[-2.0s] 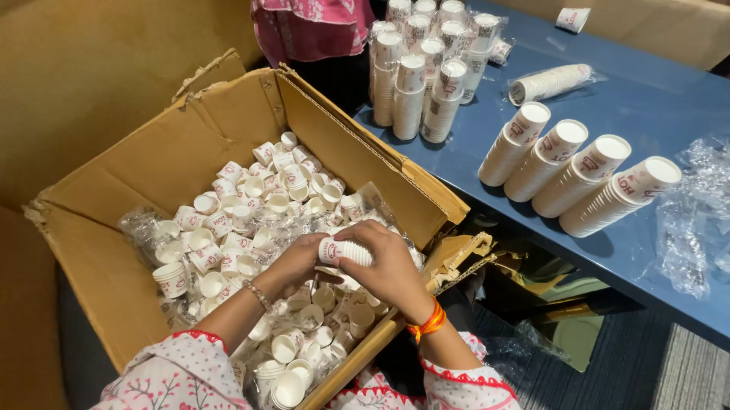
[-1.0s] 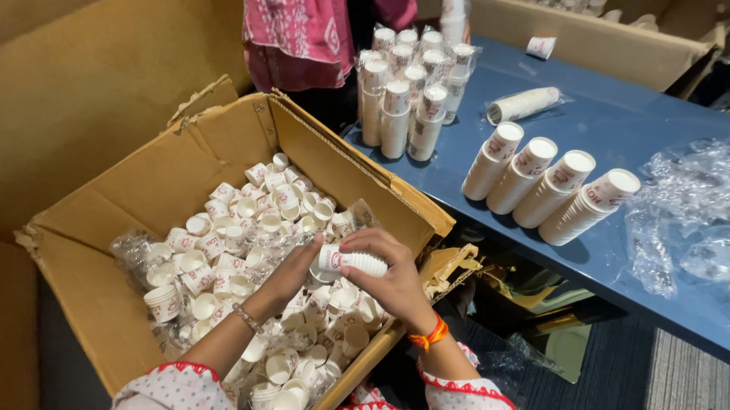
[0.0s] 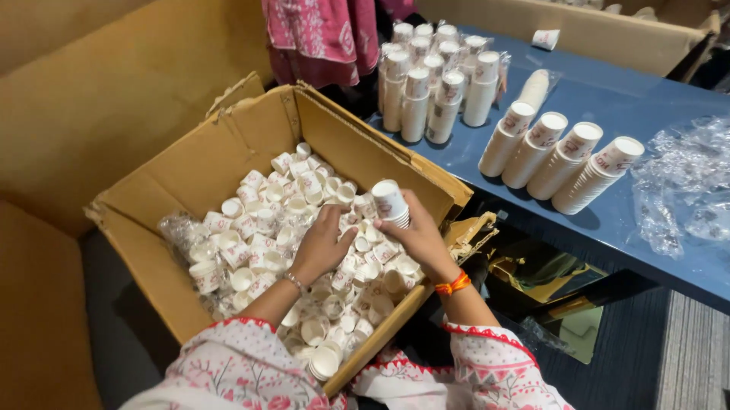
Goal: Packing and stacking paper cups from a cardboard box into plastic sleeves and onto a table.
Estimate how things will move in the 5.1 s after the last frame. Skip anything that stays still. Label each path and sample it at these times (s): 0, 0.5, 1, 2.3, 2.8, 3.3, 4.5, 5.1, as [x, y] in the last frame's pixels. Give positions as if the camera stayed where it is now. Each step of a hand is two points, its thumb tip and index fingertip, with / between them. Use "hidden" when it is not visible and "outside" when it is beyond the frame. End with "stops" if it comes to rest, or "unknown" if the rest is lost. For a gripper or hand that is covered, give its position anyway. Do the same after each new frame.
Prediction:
stack of white paper cups: [390, 203] [404, 204] [402, 200] [401, 206] [383, 209] [382, 217] [368, 215] [388, 203]
left hand: [353, 228]/[344, 208] [351, 198]/[357, 191] [365, 215]/[362, 198] [377, 170]/[376, 183] [358, 285]/[370, 249] [373, 250]/[375, 234] [375, 213]/[333, 188] [360, 208]/[347, 180]
right hand: [375, 223]/[385, 202] [390, 221]/[399, 199] [389, 216]/[399, 195] [386, 228]/[397, 203] [375, 232]/[384, 201] [373, 243]/[381, 209] [377, 246]/[375, 213] [380, 230]/[389, 196]

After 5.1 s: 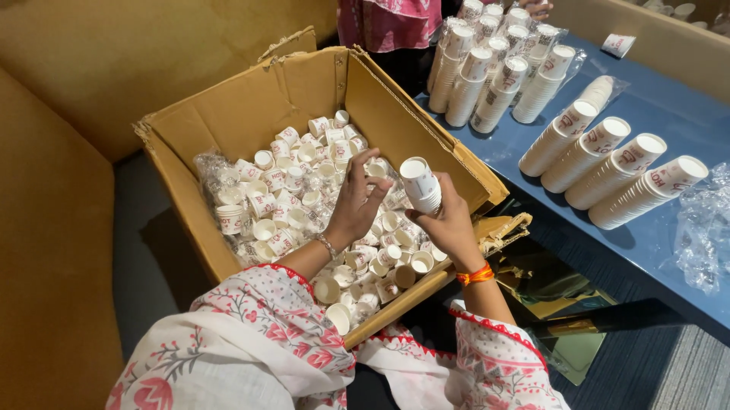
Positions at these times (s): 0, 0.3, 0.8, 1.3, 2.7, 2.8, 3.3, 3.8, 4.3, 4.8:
stack of white paper cups: [421, 186] [424, 193] [430, 172] [428, 181] [421, 194] [422, 195] [412, 195] [390, 219] [500, 181] [661, 202]
left hand: [392, 185]/[382, 155] [388, 245]/[390, 228] [400, 235]/[400, 219] [390, 228]/[388, 212] [401, 189]/[394, 142] [403, 190]/[394, 152] [362, 150]/[336, 113] [377, 195]/[390, 190] [339, 161]/[366, 158] [345, 174]/[358, 173]
right hand: [407, 212]/[423, 178] [411, 225]/[421, 190] [414, 214]/[420, 179] [408, 218]/[419, 185] [399, 226]/[406, 190] [400, 225]/[408, 191] [401, 226]/[411, 188] [398, 245]/[393, 204] [446, 214]/[464, 176] [603, 210]/[637, 198]

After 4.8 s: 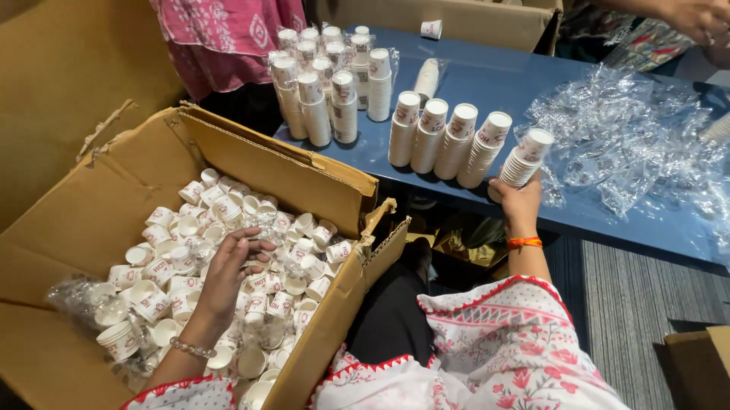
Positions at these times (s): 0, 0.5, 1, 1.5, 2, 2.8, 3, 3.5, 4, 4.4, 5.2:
stack of white paper cups: [521, 163] [519, 166] [505, 174] stops
white paper cup: hidden hidden hidden [326, 236] [363, 203] [509, 159] stops
white paper cup: hidden hidden hidden hidden hidden hidden hidden hidden hidden [335, 230] [396, 212]
left hand: [243, 239]/[259, 231] [277, 251]/[279, 240] [302, 284]/[301, 273] [320, 255]/[322, 238] [364, 215]/[357, 170] [299, 255]/[286, 225] [281, 270]/[271, 250] [342, 248]/[345, 228] [323, 256]/[329, 249] [336, 242]/[329, 237] [392, 266]/[384, 233]
right hand: [491, 182]/[512, 162] [494, 195]/[529, 166] [320, 232]/[308, 221] [346, 231]/[342, 227] [352, 212]/[353, 184] [507, 160]/[544, 138] [401, 188]/[406, 182] [333, 222]/[334, 214] [334, 229]/[336, 221] [335, 223]/[337, 208] [434, 187]/[429, 170]

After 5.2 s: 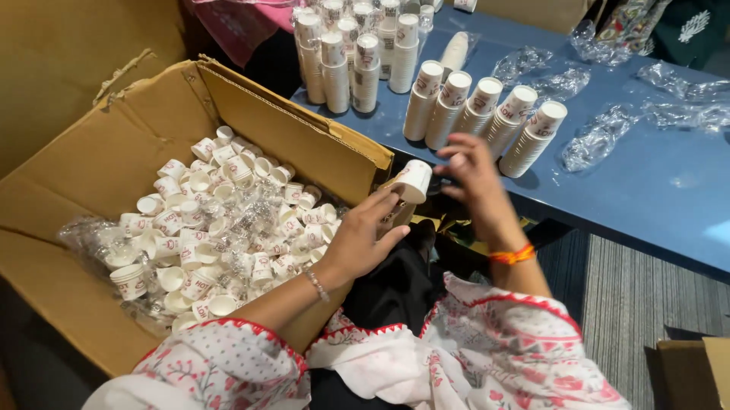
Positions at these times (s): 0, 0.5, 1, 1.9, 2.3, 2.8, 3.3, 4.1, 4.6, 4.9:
white paper cup: [413, 180] [562, 122] [569, 117] hidden hidden hidden hidden hidden hidden hidden
stack of white paper cups: hidden hidden hidden hidden hidden hidden [319, 191] [308, 194] [319, 200] [314, 208]
left hand: [404, 234]/[399, 201] [412, 248]/[420, 204] [406, 249]/[408, 205] [278, 245]/[282, 203] [218, 241]/[218, 236] [247, 246]/[241, 234] [263, 180]/[259, 187] [291, 187]/[285, 181] [221, 242]/[211, 229] [234, 232]/[227, 230]
right hand: [455, 157]/[451, 140] [551, 132]/[583, 122] [548, 130]/[578, 111] [307, 217]/[311, 209] [307, 220]/[309, 211] [308, 223]/[312, 214] [318, 207]/[313, 178] [309, 218]/[310, 188] [322, 220]/[321, 188] [320, 229]/[317, 198]

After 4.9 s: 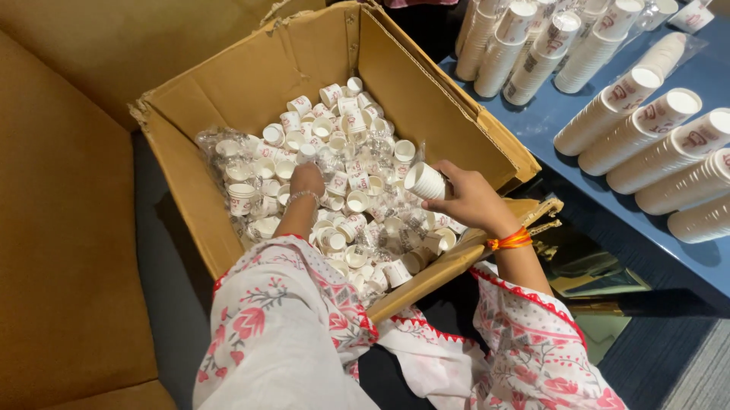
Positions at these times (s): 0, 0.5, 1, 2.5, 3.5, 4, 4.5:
stack of white paper cups: [425, 182] [429, 181] [408, 181] [423, 188] [438, 180] [419, 180] [415, 199]
left hand: [322, 176]/[316, 172] [420, 172]/[422, 112] [321, 208]/[319, 202] [425, 177]/[437, 144] [425, 175]/[428, 139] [365, 165]/[362, 161] [353, 174]/[351, 173]
right hand: [425, 206]/[430, 172] [426, 206]/[430, 171] [417, 208]/[415, 171] [430, 219]/[433, 183] [442, 210]/[445, 176] [429, 217]/[429, 183] [427, 227]/[424, 189]

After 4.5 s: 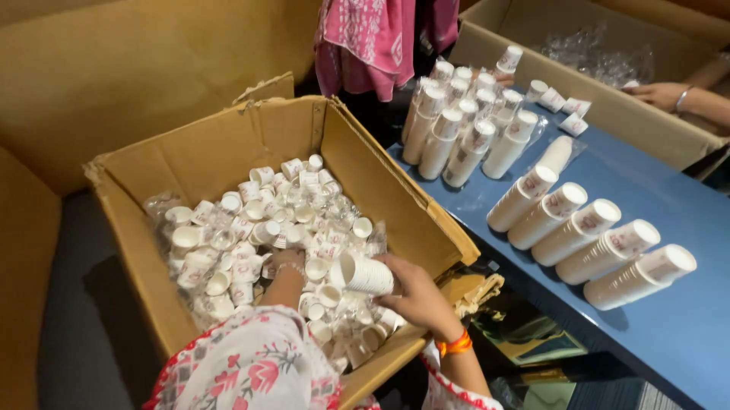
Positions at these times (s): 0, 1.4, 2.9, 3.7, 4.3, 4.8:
stack of white paper cups: [363, 273] [388, 268] [663, 338] [669, 293] [634, 323] [634, 323]
short stack of paper cups: hidden hidden [573, 368] [586, 347] [378, 251] [375, 279]
left hand: [307, 239]/[306, 237] [352, 271]/[365, 253] [602, 352]/[565, 303] [614, 360]/[601, 323] [379, 256]/[369, 208] [319, 275]/[322, 259]
right hand: [375, 302]/[372, 264] [407, 288]/[402, 259] [612, 329]/[648, 311] [615, 305]/[683, 315] [374, 271]/[373, 230] [366, 291]/[369, 259]

